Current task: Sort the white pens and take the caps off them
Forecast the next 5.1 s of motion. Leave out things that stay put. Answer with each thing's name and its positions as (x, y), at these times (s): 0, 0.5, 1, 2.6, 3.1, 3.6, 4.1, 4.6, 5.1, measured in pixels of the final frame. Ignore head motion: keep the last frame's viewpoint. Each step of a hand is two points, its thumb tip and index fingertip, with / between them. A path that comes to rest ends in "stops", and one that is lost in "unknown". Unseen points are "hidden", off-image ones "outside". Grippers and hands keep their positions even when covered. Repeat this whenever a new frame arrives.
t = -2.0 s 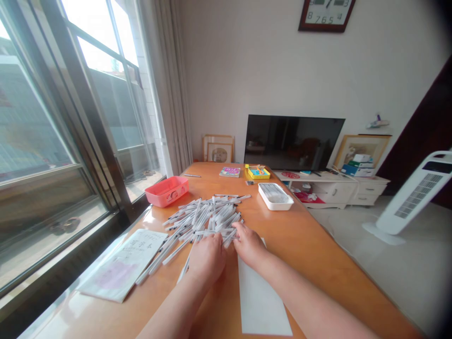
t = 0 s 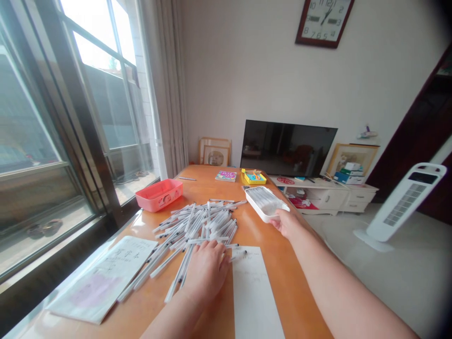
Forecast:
white plastic tray: (266, 203) (227, 211) (215, 208) hidden (263, 205) stops
bunch of white pens: (266, 202) (225, 211) (207, 217) (209, 219) (215, 221) (213, 222) (214, 224) stops
left hand: (226, 254)/(225, 259) (217, 238)/(205, 219) (222, 242)/(201, 218) (216, 243)/(206, 223) (220, 252)/(226, 239) (217, 255)/(223, 245) (217, 250)/(225, 243) (222, 265)/(229, 267) (216, 251)/(220, 250)
right hand: (273, 212)/(276, 210) (241, 221)/(245, 208) (229, 228)/(231, 206) unknown

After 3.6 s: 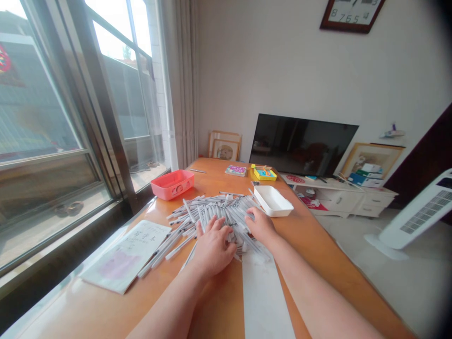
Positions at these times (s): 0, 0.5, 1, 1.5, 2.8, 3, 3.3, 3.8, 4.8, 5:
white pen: hidden hidden hidden hidden (232, 252) (233, 252) (251, 235) (252, 241) stops
left hand: (228, 244)/(234, 235) (229, 239)/(237, 234) (233, 254)/(240, 256) (227, 240)/(232, 240) (224, 214)/(222, 220) (234, 220)/(232, 223) (251, 239)/(250, 241) (249, 247)/(248, 254) (246, 249)/(246, 256) (245, 248)/(244, 256)
right hand: (247, 217)/(246, 212) (263, 224)/(260, 220) (260, 253)/(265, 250) (258, 240)/(256, 241) (241, 259)/(242, 264) (243, 256)/(242, 255) (261, 233)/(258, 243) (261, 234)/(264, 249) (259, 240)/(260, 250) (261, 235)/(260, 250)

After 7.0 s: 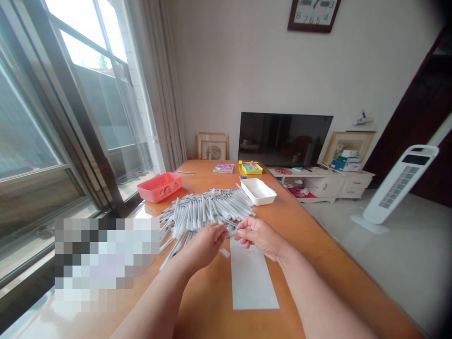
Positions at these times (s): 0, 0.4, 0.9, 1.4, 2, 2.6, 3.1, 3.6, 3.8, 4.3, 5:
white pen: (232, 233) (232, 233) (227, 233) (222, 237) hidden hidden hidden hidden hidden hidden hidden
black ink refill: hidden hidden (237, 228) (231, 232) (242, 228) (240, 228) (244, 227) (242, 233) (241, 237) (242, 245) (242, 245)
left hand: (226, 235)/(225, 241) (224, 233)/(222, 243) (220, 236)/(224, 237) (215, 231)/(221, 230) (236, 252)/(241, 250) (247, 249)/(243, 253) (231, 232)/(233, 233) (223, 224)/(226, 228) (222, 223)/(225, 225) (216, 231)/(223, 233) (221, 237)/(228, 240)
right hand: (238, 233)/(239, 232) (242, 233)/(242, 230) (241, 237)/(239, 232) (240, 240)/(240, 241) (250, 235)/(250, 231) (249, 236)/(249, 235) (253, 236)/(252, 235) (254, 240)/(251, 238) (253, 242)/(249, 239) (255, 247)/(252, 242) (257, 235)/(257, 234)

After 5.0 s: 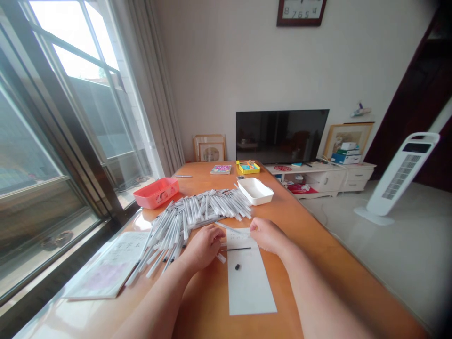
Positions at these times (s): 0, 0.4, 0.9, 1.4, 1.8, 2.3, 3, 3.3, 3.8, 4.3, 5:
white pen: (232, 229) (232, 229) (228, 222) (217, 223) (201, 219) (206, 224) (232, 226) (231, 230) stops
left hand: (216, 241)/(224, 244) (217, 242)/(224, 243) (216, 225)/(215, 225) (213, 217)/(218, 214) (201, 211)/(201, 215) (208, 214)/(210, 215) (225, 232)/(231, 231) (226, 235)/(229, 242) (227, 238)/(223, 245) (227, 236)/(224, 245) (227, 238)/(223, 239)
right hand: (254, 236)/(254, 235) (251, 236)/(252, 235) (243, 231)/(245, 232) (227, 231)/(224, 242) (220, 242)/(228, 254) (228, 251)/(231, 251) (241, 218)/(246, 232) (240, 221)/(246, 234) (239, 223)/(244, 234) (239, 223)/(245, 235) (238, 224)/(240, 233)

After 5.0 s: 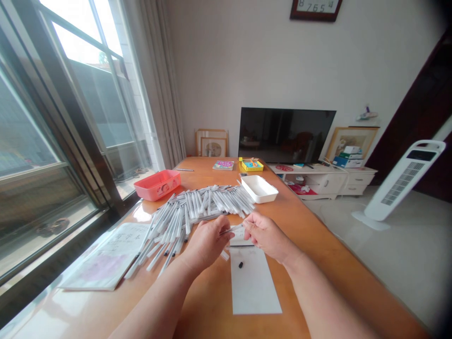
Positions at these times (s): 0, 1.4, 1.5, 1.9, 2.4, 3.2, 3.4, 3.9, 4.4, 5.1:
white pen: (235, 228) (234, 229) (234, 229) (230, 230) (223, 233) (214, 217) (217, 219) hidden hidden hidden
left hand: (232, 234)/(228, 235) (228, 232)/(227, 241) (228, 233)/(229, 241) (224, 231)/(226, 240) (220, 233)/(220, 239) (207, 219)/(208, 219) (211, 220)/(213, 220) (220, 229)/(226, 222) (198, 220)/(192, 212) (190, 220)/(191, 223)
right hand: (244, 221)/(246, 230) (245, 222)/(246, 229) (245, 222)/(246, 229) (247, 224)/(247, 227) (250, 240)/(245, 236) (257, 236)/(257, 238) (261, 235)/(261, 239) (259, 233)/(254, 229) (253, 229)/(252, 232) (252, 228)/(251, 232)

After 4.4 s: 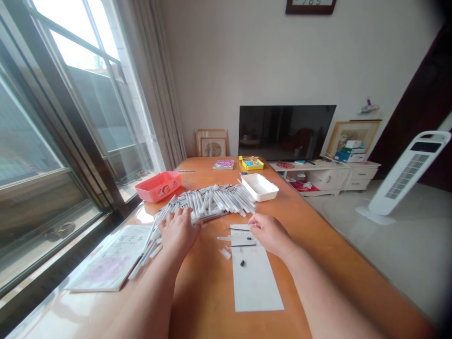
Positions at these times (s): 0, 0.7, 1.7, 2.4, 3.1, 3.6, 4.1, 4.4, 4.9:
left hand: (198, 220)/(192, 212) (191, 220)/(192, 223) (217, 211)/(214, 214) (223, 214)/(224, 216) (218, 210)/(220, 208) (220, 210)/(221, 212) (219, 210)/(220, 213) (217, 211)/(223, 207) (219, 210)/(218, 217)
right hand: (253, 227)/(252, 230) (252, 226)/(252, 230) (240, 223)/(235, 231) (237, 231)/(242, 241) (236, 226)/(231, 244) (231, 227)/(232, 243) (227, 231)/(235, 245) (234, 226)/(231, 242) (225, 233)/(238, 242)

